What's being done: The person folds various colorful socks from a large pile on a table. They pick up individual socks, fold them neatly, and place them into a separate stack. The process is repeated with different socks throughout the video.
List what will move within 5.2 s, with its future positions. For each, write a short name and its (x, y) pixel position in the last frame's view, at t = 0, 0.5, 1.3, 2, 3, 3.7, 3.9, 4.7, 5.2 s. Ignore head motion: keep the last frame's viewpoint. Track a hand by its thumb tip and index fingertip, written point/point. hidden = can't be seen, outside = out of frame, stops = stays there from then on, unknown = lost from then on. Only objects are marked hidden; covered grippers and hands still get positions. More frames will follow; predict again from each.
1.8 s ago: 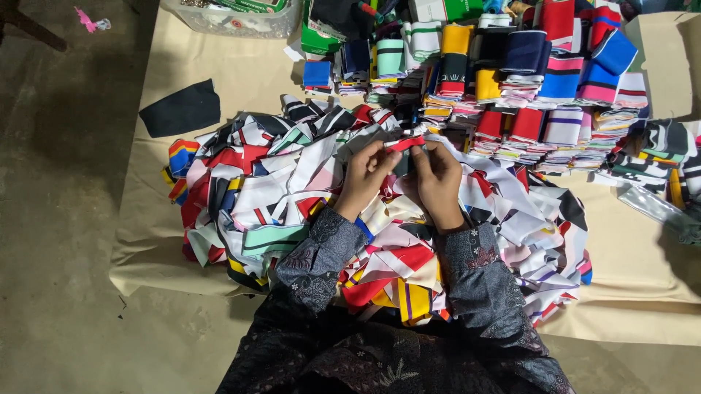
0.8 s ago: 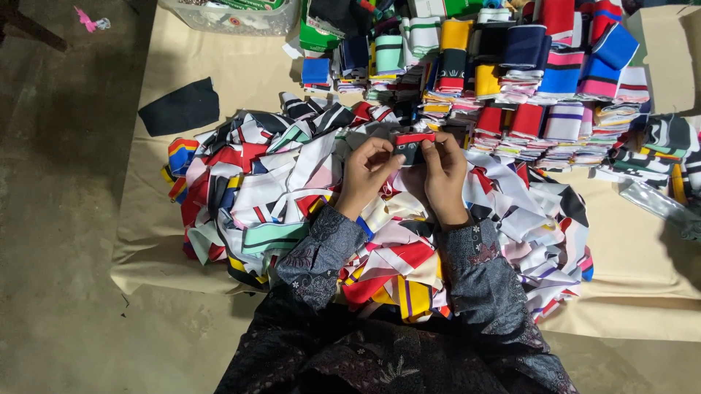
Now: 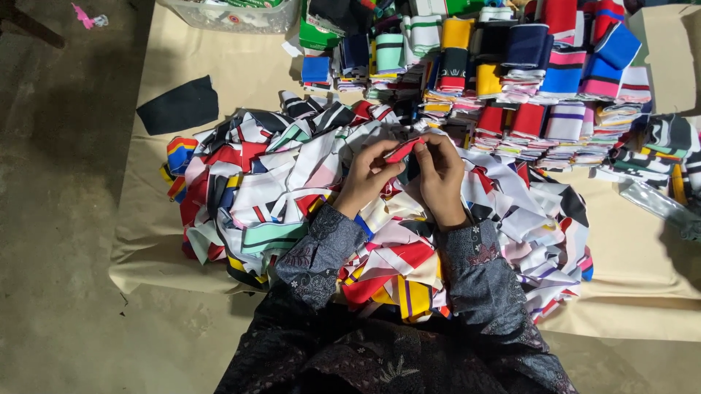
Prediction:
red and black patterned sock: (403, 151) (402, 152) (400, 155) (397, 153) (399, 147) (442, 198) (473, 205) (429, 136) (398, 140)
left hand: (402, 167)/(400, 144) (405, 164)/(404, 162) (390, 154)/(392, 139) (387, 148)/(392, 134) (394, 147)/(393, 146) (438, 205)/(433, 185) (448, 201)/(445, 180) (404, 165)/(396, 149) (386, 140)/(387, 147)
right hand: (420, 142)/(418, 139) (409, 149)/(413, 134) (415, 153)/(403, 145) (414, 151)/(404, 147) (404, 154)/(406, 140) (441, 208)/(439, 204) (480, 216)/(478, 210) (434, 145)/(435, 134) (398, 155)/(403, 145)

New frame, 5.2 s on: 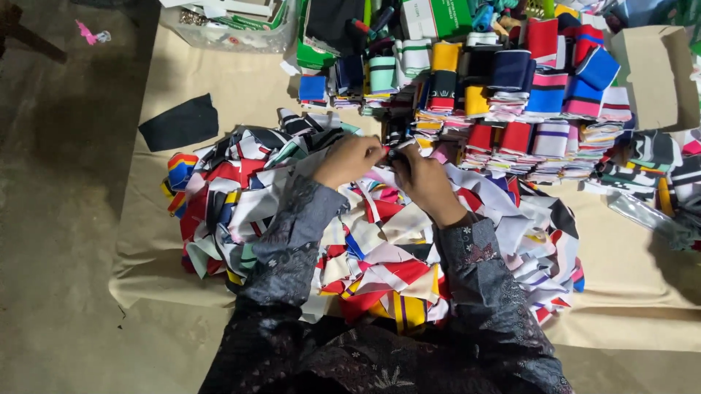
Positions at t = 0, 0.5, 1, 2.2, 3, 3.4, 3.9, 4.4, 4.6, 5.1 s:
red and black patterned sock: (393, 152) (396, 150) (393, 124) (395, 115) hidden hidden hidden hidden hidden hidden
pink and white sock: (422, 172) (422, 172) (422, 172) (422, 172) (415, 211) (426, 258) (477, 239) (501, 248) (478, 264) (422, 242)
left hand: (381, 152)/(382, 159) (401, 158)/(401, 162) (390, 129)/(387, 127) (392, 126)/(385, 134) (402, 218)/(403, 212) (408, 246)/(401, 245) (405, 233)/(398, 226) (427, 234)/(426, 224) (449, 265)/(469, 275) (377, 190)/(377, 166)
right hand: (393, 167)/(398, 157) (403, 176)/(405, 155) (459, 183)/(452, 181) (453, 183)/(448, 182) (477, 240)/(487, 225) (434, 251)/(432, 248) (541, 226)/(530, 238) (564, 228)/(547, 226) (477, 255)/(473, 255) (456, 285)/(452, 281)

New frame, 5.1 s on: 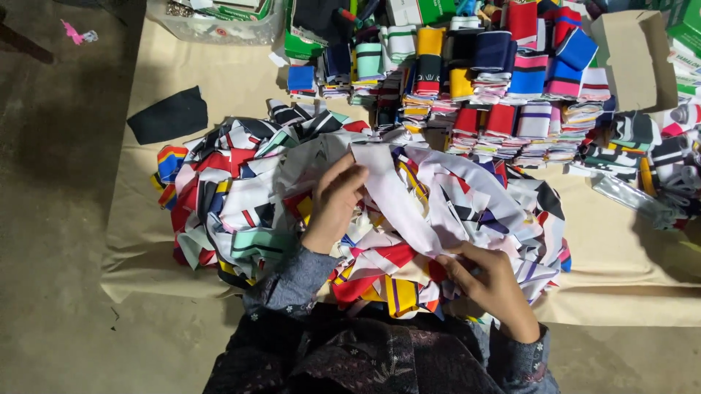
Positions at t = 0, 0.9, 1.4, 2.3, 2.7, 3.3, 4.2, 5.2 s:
pink and white sock: (400, 206) (442, 244) (418, 224) (425, 231) (460, 226) (470, 150) (401, 226) (405, 241)
left hand: (363, 173)/(363, 151) (428, 283)/(451, 287) (377, 225)/(379, 204) (365, 216)/(373, 206) (454, 307)/(434, 307) (436, 334)/(465, 328) (388, 212)/(393, 181) (397, 210)/(393, 202)
right hand: (441, 263)/(439, 261) (506, 211)/(438, 187) (489, 196)/(419, 179) (484, 269)/(472, 266) (497, 171)/(485, 145) (522, 76)/(526, 37) (408, 221)/(406, 243) (422, 241)/(419, 259)

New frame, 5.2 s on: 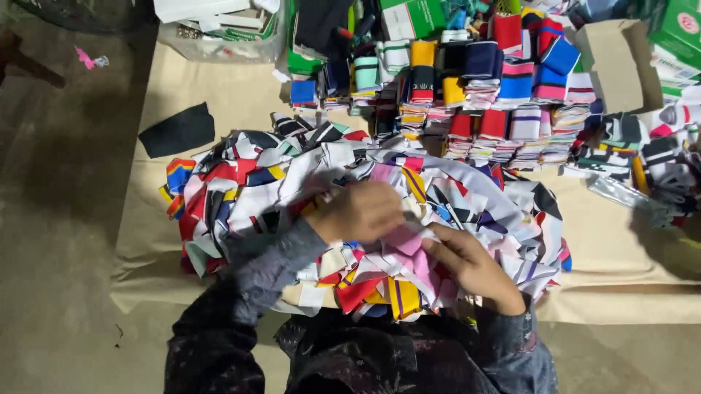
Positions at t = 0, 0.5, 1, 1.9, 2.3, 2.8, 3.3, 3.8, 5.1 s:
pink and white sock: (407, 241) (441, 225) (410, 255) (426, 255) (445, 251) (512, 209) (438, 218) (498, 256) (408, 233)
left hand: (398, 211)/(394, 203) (386, 231)/(384, 222) (369, 234)/(370, 230) (404, 221)/(418, 212) (427, 232)/(437, 225) (458, 308)/(468, 301) (366, 242)/(366, 220) (431, 292)/(435, 279) (412, 196)/(419, 190)
right hand: (423, 238)/(422, 256) (469, 229)/(458, 231) (569, 216)/(596, 202) (505, 213)/(508, 188) (487, 248)/(478, 260) (570, 174)/(567, 148) (489, 244)/(485, 247) (579, 252)/(565, 242) (398, 255)/(392, 241)

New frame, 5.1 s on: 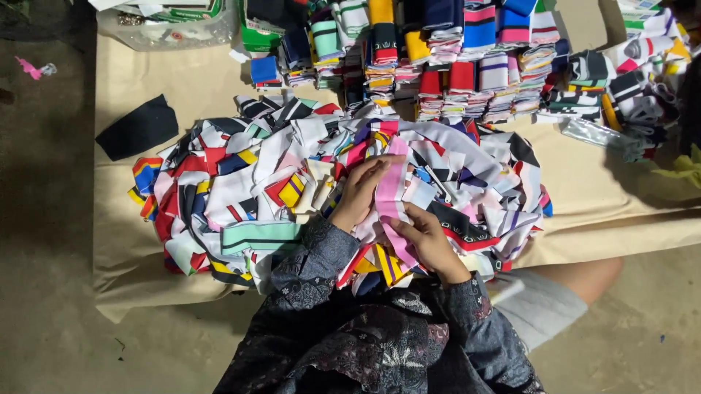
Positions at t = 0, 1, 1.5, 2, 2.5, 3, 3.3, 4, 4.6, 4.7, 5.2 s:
pink and white sock: (392, 197) (414, 198) (408, 187) (383, 179) (345, 127) (330, 162) (341, 185) (339, 174) (334, 179) (340, 182) (355, 193)
left hand: (391, 159)/(397, 152) (408, 164)/(426, 145) (406, 160)/(418, 137) (345, 143)/(357, 119) (297, 79)/(302, 48) (311, 170)/(306, 157) (387, 200)/(382, 189) (375, 162)/(370, 185) (365, 170)/(361, 187) (364, 168)/(360, 185) (373, 183)/(362, 185)
right hand: (386, 220)/(377, 208) (394, 212)/(394, 217) (400, 211)/(397, 206) (393, 212)/(395, 217) (375, 172)/(374, 181) (379, 192)/(378, 200) (387, 196)/(385, 201) (379, 218)/(374, 219) (359, 219)/(352, 198) (367, 216)/(363, 212) (394, 197)/(394, 186)

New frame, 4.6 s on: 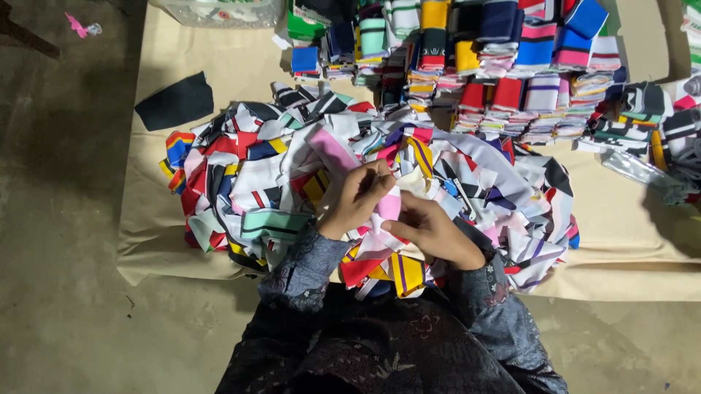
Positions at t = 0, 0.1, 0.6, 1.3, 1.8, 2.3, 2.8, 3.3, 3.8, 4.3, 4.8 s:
pink and white sock: (361, 181) (367, 184) (380, 198) (382, 202) (385, 197) (387, 200) (386, 200) (461, 202) (461, 230) (455, 222) (444, 193)
left hand: (394, 177)/(387, 192) (394, 175)/(386, 190) (401, 191)/(388, 191) (423, 215)/(423, 211) (416, 202)/(414, 197) (417, 200)/(415, 194) (419, 198)/(415, 193) (394, 218)/(394, 212) (373, 242)/(378, 236) (357, 222)/(356, 220) (348, 201)/(345, 196)
right hand: (380, 225)/(376, 203) (388, 223)/(385, 218) (419, 208)/(421, 197) (424, 209)/(429, 186) (422, 200)/(436, 179) (423, 204)/(427, 194) (425, 200)/(427, 198) (546, 183)/(547, 184) (578, 214)/(574, 210) (563, 214)/(554, 211) (565, 181)/(562, 186)

